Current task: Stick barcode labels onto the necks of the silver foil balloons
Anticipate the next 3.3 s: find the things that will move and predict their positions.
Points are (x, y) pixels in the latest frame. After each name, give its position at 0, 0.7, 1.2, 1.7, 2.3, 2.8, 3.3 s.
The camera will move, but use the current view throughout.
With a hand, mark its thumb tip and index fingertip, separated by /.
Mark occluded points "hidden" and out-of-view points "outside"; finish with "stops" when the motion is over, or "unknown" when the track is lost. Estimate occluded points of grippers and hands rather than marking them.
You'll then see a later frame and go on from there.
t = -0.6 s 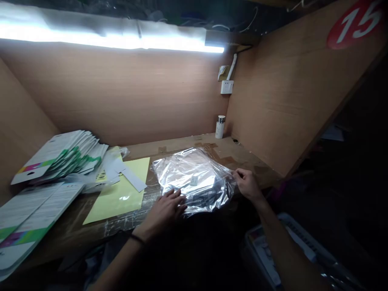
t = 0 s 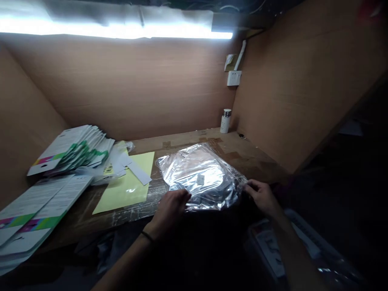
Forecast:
clear plastic bag: (205, 179) (213, 182) (212, 182) (212, 181) (216, 181) (221, 185) (219, 185)
left hand: (190, 197)/(185, 208) (208, 200)/(208, 211) (221, 204)/(219, 213) (213, 185)/(207, 201) (207, 189)/(199, 200) (220, 213)/(218, 204) (203, 220)/(209, 206)
right hand: (244, 183)/(245, 187) (211, 207)/(212, 206) (220, 202)/(227, 212) (243, 170)/(250, 171) (245, 180)/(255, 184) (237, 209)/(232, 211) (233, 224)/(228, 225)

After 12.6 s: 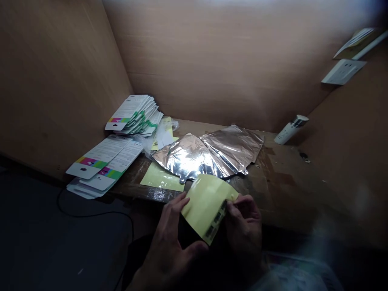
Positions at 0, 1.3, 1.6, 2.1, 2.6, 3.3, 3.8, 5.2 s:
stack of silver foil balloons: (215, 154) (215, 154) (215, 154) (215, 154) (215, 154) (215, 154) hidden (230, 163)
yellow label backing sheet: (207, 207) (206, 230) (202, 224) (201, 226) (208, 227) (190, 230) (189, 238) (257, 266)
small barcode label: hidden (200, 208) (199, 210) (202, 209) (212, 197) (209, 178) (211, 179) hidden
left hand: (205, 238)/(190, 198) (197, 205)/(190, 181) (194, 202)/(187, 190) (199, 205)/(190, 188) (194, 199)/(188, 187) (207, 211)/(213, 194) (203, 209)/(212, 195) (250, 201)/(241, 193)
right hand: (229, 203)/(235, 206) (204, 207)/(202, 193) (203, 213)/(199, 206) (206, 214)/(205, 217) (216, 204)/(214, 205) (210, 178)/(211, 174) unknown

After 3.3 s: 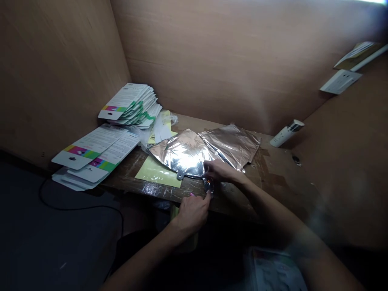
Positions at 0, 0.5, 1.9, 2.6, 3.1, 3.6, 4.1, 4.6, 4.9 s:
stack of silver foil balloons: (209, 151) hidden (228, 161) stops
yellow label backing sheet: (185, 226) (184, 234) (250, 262) (244, 216) (262, 228) (227, 239) (206, 228) (186, 234) (193, 240)
silver foil balloon: hidden hidden (211, 169) (197, 162) (182, 158) (160, 152) stops
small barcode label: hidden hidden hidden hidden hidden (227, 214) (213, 215) (236, 209) (208, 222)
left hand: (203, 208)/(210, 191) (199, 206)/(208, 192) (245, 200)/(237, 192) (225, 146)/(216, 150) unknown

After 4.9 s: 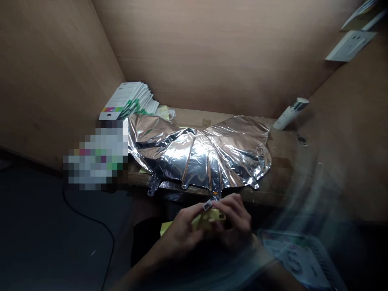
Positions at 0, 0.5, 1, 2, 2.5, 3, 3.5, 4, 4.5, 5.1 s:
yellow label backing sheet: (194, 222) (197, 236) (197, 232) (242, 200) (245, 198) (214, 210) (198, 208) (184, 210) (181, 215) (182, 219)
silver foil balloon: (218, 160) (218, 160) (218, 160) (206, 159) (172, 134) (167, 159) stops
small barcode label: (207, 205) (219, 186) (217, 186) hidden hidden hidden hidden hidden hidden hidden
small barcode label: hidden hidden hidden hidden hidden (224, 191) (210, 194) (208, 197) (213, 202) (212, 204)
left hand: (207, 231)/(217, 217) (198, 251)/(213, 224) (200, 246)/(211, 222) (243, 161)/(234, 163) (165, 116)/(165, 115) (209, 213)/(211, 195) (195, 219)/(197, 188) (194, 218)/(195, 189) (192, 227)/(201, 194) (194, 231)/(200, 191)
right hand: (212, 215)/(210, 202) (220, 184)/(221, 189) (221, 189)/(230, 187) (249, 190)/(247, 196) (254, 191)/(255, 198) (232, 190)/(235, 188) (213, 204)/(209, 208) (224, 193)/(221, 195) (216, 202)/(217, 210) (215, 214)/(214, 222)

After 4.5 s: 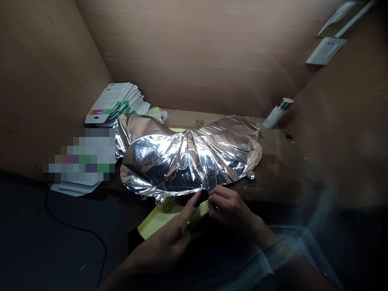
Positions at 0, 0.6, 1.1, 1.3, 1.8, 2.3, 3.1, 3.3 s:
yellow label backing sheet: (177, 218) (179, 223) (177, 223) (182, 225) (186, 236) (183, 238) (258, 215) (261, 207)
small barcode label: (209, 203) (209, 205) (231, 186) (212, 200) (218, 191) (211, 187) hidden hidden
left hand: (189, 230)/(197, 195) (192, 234)/(195, 193) (192, 233)/(201, 196) (200, 236)/(213, 202) (200, 252)/(212, 213) (194, 261)/(209, 223) (242, 164)/(233, 165) (243, 160)/(232, 164)
right hand: (212, 203)/(213, 211) (211, 215)/(211, 223) (233, 185)/(232, 187) (215, 206)/(211, 203) (220, 189)/(221, 195) (214, 182)/(220, 184) (275, 213)/(263, 213) (273, 197)/(263, 201)

